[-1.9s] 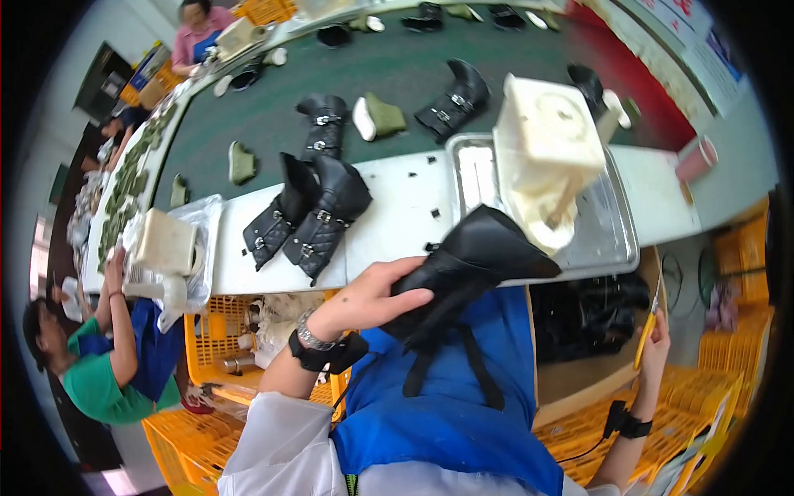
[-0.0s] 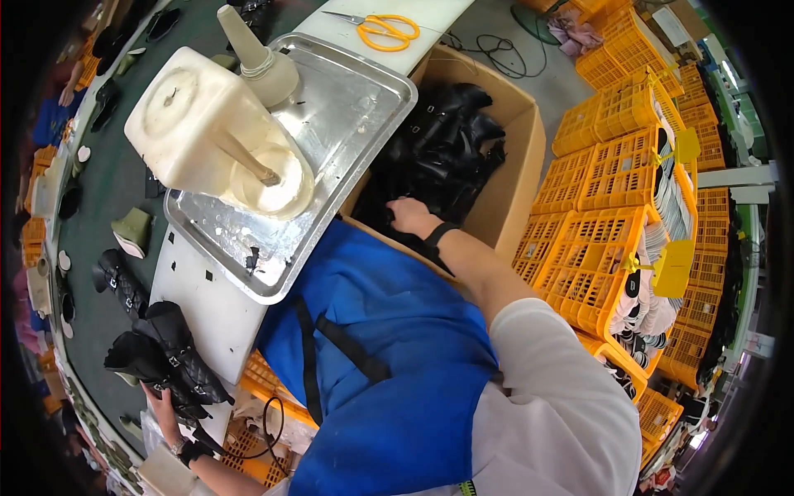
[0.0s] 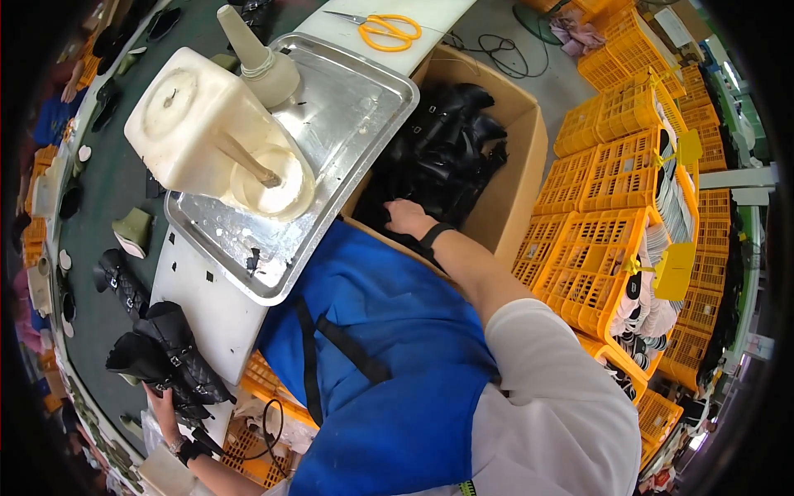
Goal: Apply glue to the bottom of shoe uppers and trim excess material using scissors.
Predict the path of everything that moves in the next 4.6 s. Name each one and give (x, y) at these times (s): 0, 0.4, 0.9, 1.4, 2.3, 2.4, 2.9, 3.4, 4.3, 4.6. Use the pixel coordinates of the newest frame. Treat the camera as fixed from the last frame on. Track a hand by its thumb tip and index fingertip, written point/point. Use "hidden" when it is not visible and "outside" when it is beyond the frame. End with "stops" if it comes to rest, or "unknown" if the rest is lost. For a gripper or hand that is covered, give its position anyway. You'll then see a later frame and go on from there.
yellow-handled scissors: (377, 27) (377, 27) (377, 27) (377, 27) (371, 25) (364, 33) (529, 155) (497, 299) (482, 297) (480, 303)
black buckled boot upper: (155, 372) (168, 399) (173, 389) stops
black buckled boot upper: hidden (408, 219) (472, 204) (427, 239) (377, 279) (375, 276) (355, 277) (380, 272) (390, 271) (394, 273)
left hand: (165, 387)/(146, 374) (173, 404)/(159, 408) (147, 393)/(122, 402) (419, 312)/(371, 218) (371, 286)/(346, 239) (365, 290)/(339, 247) (357, 278)/(333, 229) (381, 279)/(362, 227) (384, 280)/(370, 227) (388, 282)/(376, 229)
right hand: (391, 220)/(388, 210) (423, 207)/(425, 208) (507, 184)/(499, 182) (479, 219)/(462, 210) (390, 34)/(383, 24) (383, 44)/(379, 31) (505, 165)/(515, 123) (486, 312)/(479, 277) (471, 313)/(469, 284) (471, 313)/(467, 282)

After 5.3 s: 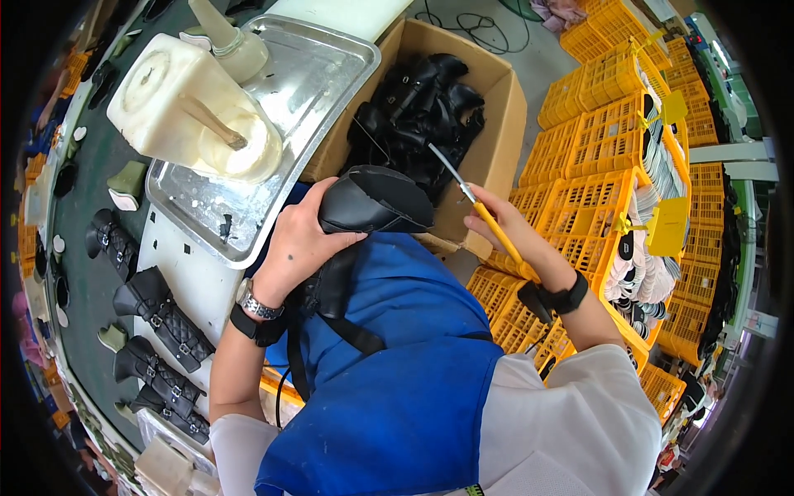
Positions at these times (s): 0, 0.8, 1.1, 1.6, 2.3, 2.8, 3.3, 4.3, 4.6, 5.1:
yellow-handled scissors: (481, 211) (457, 257) (451, 268) (445, 270) (477, 232) (501, 154) (391, 4) outside stops
wooden glue brush: (215, 124) (215, 124) (215, 124) (215, 124) (215, 124) (215, 124) (215, 124) (215, 124) (215, 124) (237, 120)
black buckled boot upper: (360, 227) (347, 215) (348, 217) (357, 218) (360, 217) (179, 280) (146, 337) (189, 277) (170, 290) (155, 277)
left hand: (354, 237)/(336, 183) (338, 244)/(316, 182) (337, 247)/(317, 186) (343, 245)/(329, 186) (352, 240)/(336, 186) (191, 327)/(150, 288) (181, 358)/(134, 364) (212, 338)/(188, 315) (223, 346)/(151, 297) (178, 320)/(138, 286)
right hand: (466, 223)/(463, 195) (461, 255)/(438, 222) (460, 271)/(439, 238) (449, 276)/(432, 244) (461, 246)/(459, 212) (489, 164)/(490, 138) (389, 9)/outside (177, 198)/(187, 204) (176, 259)/(178, 263) (236, 131)/(243, 107)

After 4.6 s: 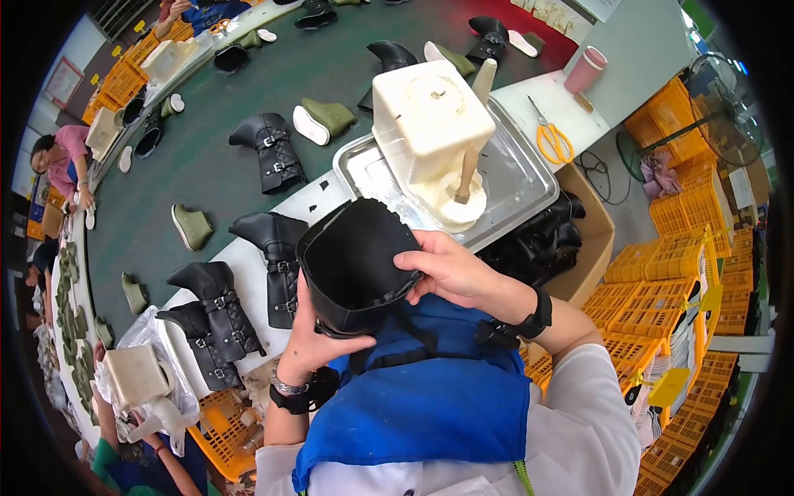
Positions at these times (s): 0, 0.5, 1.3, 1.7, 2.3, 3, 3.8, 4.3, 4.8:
wooden glue brush: (466, 177) (460, 179) (512, 184) (490, 159) (495, 180) (476, 169) (479, 153) (475, 184) (465, 183)
black buckled boot upper: (357, 269) (332, 245) (389, 267) (407, 264) (387, 256) (388, 243) (384, 259) (365, 229) (370, 233)
left hand: (370, 337)/(317, 258) (341, 294)/(300, 238) (363, 306)/(364, 260) (382, 306)/(384, 252) (369, 312)/(355, 237) (376, 293)/(351, 237) (376, 306)/(351, 250) (346, 279)/(342, 226) (352, 280)/(346, 234)
right hand: (398, 254)/(384, 255) (458, 186)/(466, 171) (504, 179)/(509, 180) (490, 152)/(472, 154) (473, 185)/(470, 182) (458, 169)/(455, 171) (466, 145)/(457, 153) (465, 177)/(458, 185) (443, 185)/(443, 183)

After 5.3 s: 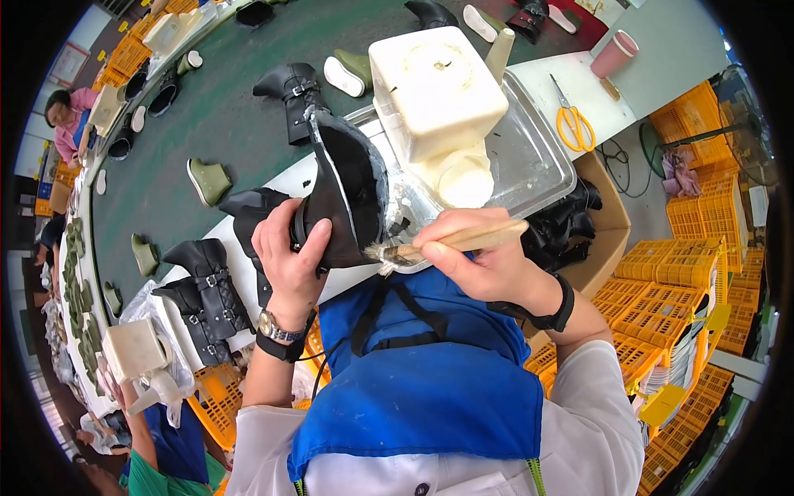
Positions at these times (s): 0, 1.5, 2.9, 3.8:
wooden glue brush: (449, 242) (509, 155) (438, 200) (471, 172)
black buckled boot upper: (339, 205) (323, 222) (371, 276) (360, 255)
left hand: (322, 239)/(325, 219) (301, 262)/(294, 207) (335, 266)/(348, 245) (324, 264)/(326, 233)
right hand: (423, 249)/(422, 251) (496, 153)/(493, 155) (422, 211)/(434, 210) (449, 186)/(450, 187)

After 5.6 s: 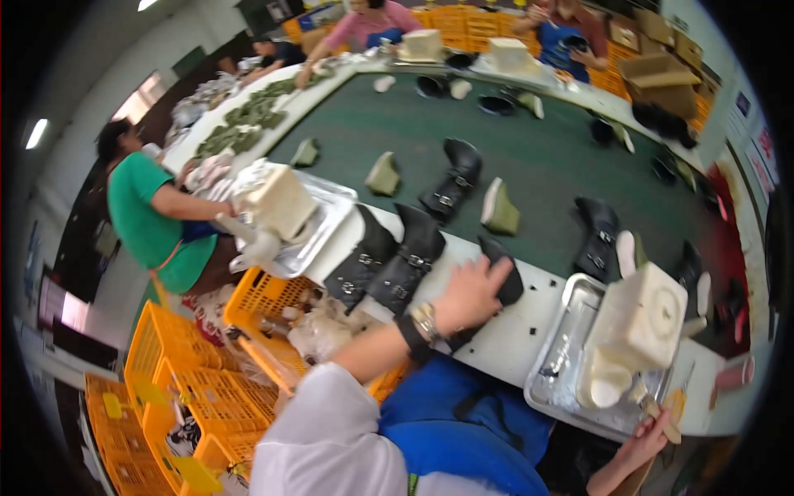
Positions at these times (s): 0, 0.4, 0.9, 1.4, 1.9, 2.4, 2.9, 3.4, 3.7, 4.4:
wooden glue brush: (658, 415) (651, 405) (619, 390) (654, 405) (634, 416) (655, 400) (644, 376) (638, 389) (642, 373) (608, 389)
black buckled boot upper: (491, 288) (495, 286) (585, 336) (581, 391) (585, 397) (591, 396) (606, 390) (600, 365) (600, 375) (599, 341)
left hand: (483, 291)/(493, 250) (481, 296)/(474, 253) (525, 343)/(539, 307) (505, 396)/(539, 368) (504, 403)/(545, 369) (517, 390)/(537, 373) (526, 383)/(564, 357) (524, 361)/(560, 333) (522, 371)/(559, 344) (521, 339)/(560, 317)
right hand: (668, 410)/(662, 403) (656, 399)/(652, 396) (614, 387)/(612, 394) (659, 397)/(651, 396) (623, 404)/(626, 404) (644, 392)/(644, 390) (637, 370)/(636, 369) (635, 378)/(630, 377) (636, 362)/(634, 361) (599, 381)/(597, 379)

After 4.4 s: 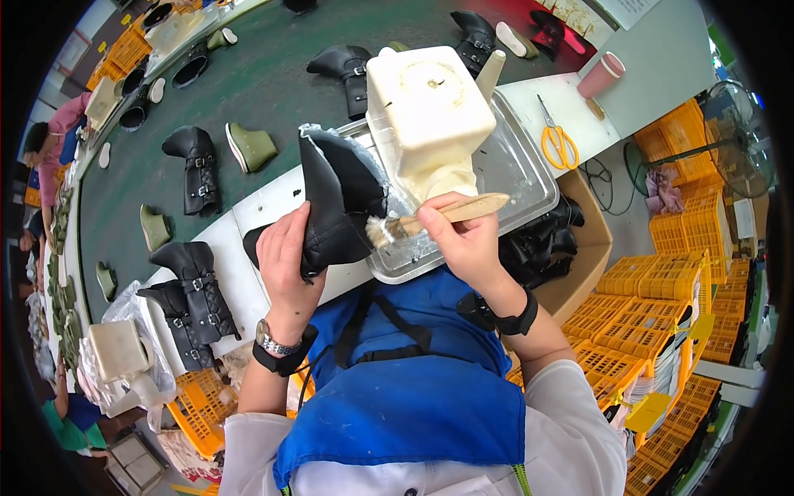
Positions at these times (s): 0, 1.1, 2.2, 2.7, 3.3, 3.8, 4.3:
wooden glue brush: (440, 215) (493, 169) (434, 193) (430, 214) (419, 210) (500, 176) (458, 176)
black buckled boot upper: (333, 205) (293, 202) (369, 285) (367, 279) (373, 285) (291, 225) (190, 215)
left hand: (313, 254)/(309, 207) (298, 253)/(253, 183) (322, 264)/(371, 244) (319, 270)/(361, 241) (326, 279)/(365, 246) (238, 222)/(306, 205) (163, 241)/(177, 214)
right hand: (419, 218)/(417, 218) (483, 160)/(477, 166) (402, 193)/(396, 189) (410, 224)/(416, 219) (393, 222)/(396, 220) (486, 174)/(489, 176) (481, 192)/(481, 182)

